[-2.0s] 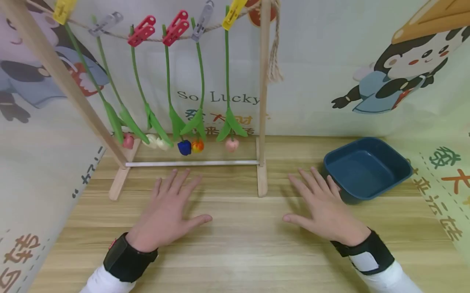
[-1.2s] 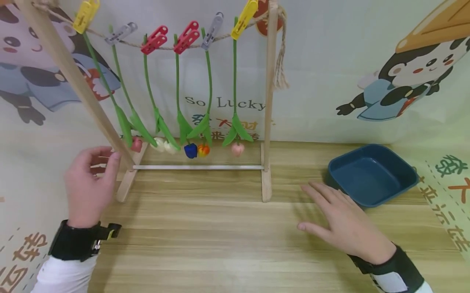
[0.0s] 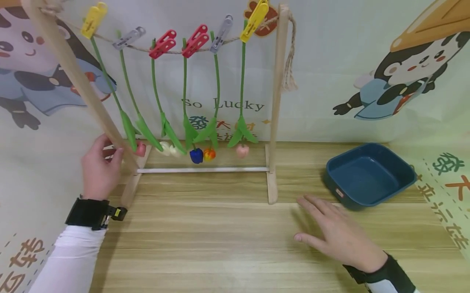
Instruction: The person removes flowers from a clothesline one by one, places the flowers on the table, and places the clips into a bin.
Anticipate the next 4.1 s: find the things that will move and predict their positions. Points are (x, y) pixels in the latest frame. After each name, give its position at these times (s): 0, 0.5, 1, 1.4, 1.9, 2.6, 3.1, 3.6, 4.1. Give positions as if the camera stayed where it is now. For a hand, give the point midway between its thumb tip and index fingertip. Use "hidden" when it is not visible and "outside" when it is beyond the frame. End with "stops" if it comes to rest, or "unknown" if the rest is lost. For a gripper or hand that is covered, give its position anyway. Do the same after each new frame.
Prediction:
wooden clothesline rack: (203, 170) (219, 172) (233, 174) (243, 175) stops
deep pink tulip: (123, 113) (123, 113) (123, 113) (123, 113) (123, 113) (123, 113) (123, 113) (123, 113) (185, 118)
yellow clothespin: (94, 20) (94, 20) (94, 20) (94, 20) (94, 20) (94, 20) (94, 20) (94, 20) (182, 26)
left hand: (123, 141) (140, 142) (155, 144) (165, 146) (170, 145) (158, 133) (169, 96) (179, 79) (179, 81)
right hand: (286, 211) (287, 214) (287, 215) (287, 216) (284, 218) (276, 184) (235, 90) (193, 19) (190, 26)

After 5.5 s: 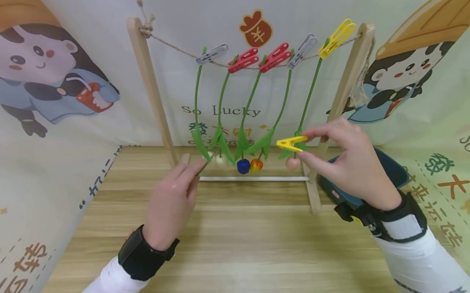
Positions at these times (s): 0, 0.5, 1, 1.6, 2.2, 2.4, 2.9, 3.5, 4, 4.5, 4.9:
deep pink tulip: (187, 183) (184, 219) stops
white tulip: (196, 126) (196, 126) (196, 126) (196, 126) (196, 126) (196, 126) (196, 126) (196, 126) (197, 127) (187, 132) (176, 144)
yellow clothespin: (292, 144) (347, 167) (348, 179) (342, 184) stops
grey clothespin: (212, 55) (212, 55) (212, 55) (212, 55) (212, 55) (212, 55) (212, 55) (212, 55) (210, 57) (222, 50) (240, 57)
left hand: (199, 167) (220, 196) (226, 205) (225, 205) (218, 191) (212, 174) (190, 130) (194, 95) (195, 96) (188, 106) (182, 123)
right hand: (291, 147) (337, 167) (336, 177) (334, 185) (334, 164) (327, 152) (289, 106) (216, 52) (214, 58) (224, 52) (241, 65)

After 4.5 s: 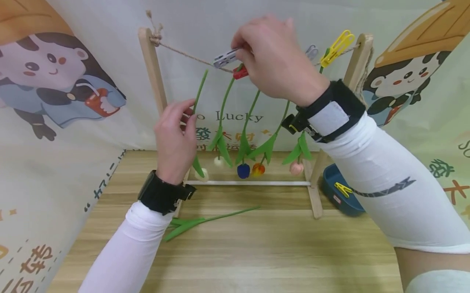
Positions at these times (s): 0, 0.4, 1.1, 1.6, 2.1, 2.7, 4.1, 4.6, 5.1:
white tulip: (192, 137) (181, 148) (180, 184) (182, 226) (185, 226) (185, 225) (190, 223) stops
grey clothespin: (228, 58) (245, 65) (306, 147) (347, 169) (353, 181) (347, 186) stops
left hand: (194, 111) (187, 127) (193, 174) (213, 209) (218, 213) (218, 212) (212, 133) (219, 105) (222, 106)
right hand: (229, 60) (246, 72) (303, 151) (336, 169) (343, 179) (339, 185) (286, 96) (250, 67) (250, 69)

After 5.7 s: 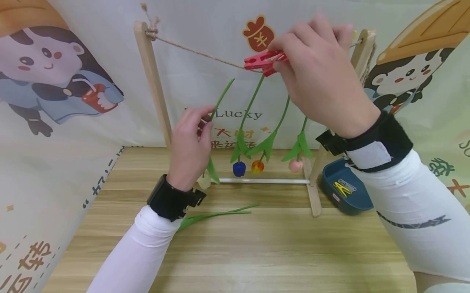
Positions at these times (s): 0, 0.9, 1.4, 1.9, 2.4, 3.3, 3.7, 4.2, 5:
white tulip: (207, 137) (193, 182) (186, 222) (185, 227) (185, 229) (190, 228) stops
red clothespin: (263, 61) (324, 145) (352, 169) (353, 180) stops
red clothespin: (269, 71) (269, 71) (269, 71) (269, 71) (269, 71) (269, 71) (269, 71) (269, 71) (277, 64)
left hand: (210, 118) (206, 177) (214, 206) (216, 210) (216, 209) (213, 178) (218, 142) (235, 112) (243, 111)
right hand: (265, 62) (319, 149) (342, 169) (345, 180) (342, 184) (344, 155) (338, 113) unknown

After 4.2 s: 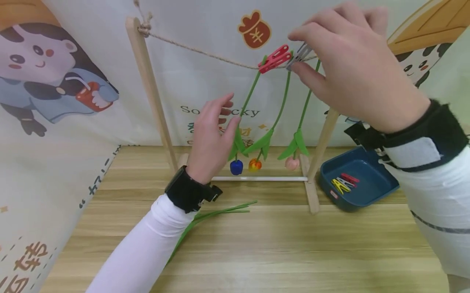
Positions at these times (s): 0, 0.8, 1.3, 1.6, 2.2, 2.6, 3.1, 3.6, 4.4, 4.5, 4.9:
blue tulip: (238, 128) (238, 129) (222, 138) (212, 144) (203, 181) (196, 210) (191, 225) (191, 226) (187, 226) (187, 226) hidden
red clothespin: (275, 59) (273, 60) (281, 49) (287, 54) (327, 138) (350, 158) (359, 170) (356, 177) (363, 179) stops
left hand: (231, 110) (240, 109) (225, 120) (216, 129) (214, 171) (216, 197) (220, 211) (220, 209) (222, 189) (223, 186) (234, 151)

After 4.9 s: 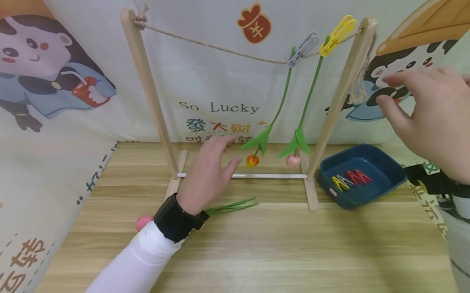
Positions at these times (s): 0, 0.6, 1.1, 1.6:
left hand: (233, 148) (258, 111) (273, 105) unknown
right hand: (369, 91) (310, 39) (300, 48) unknown

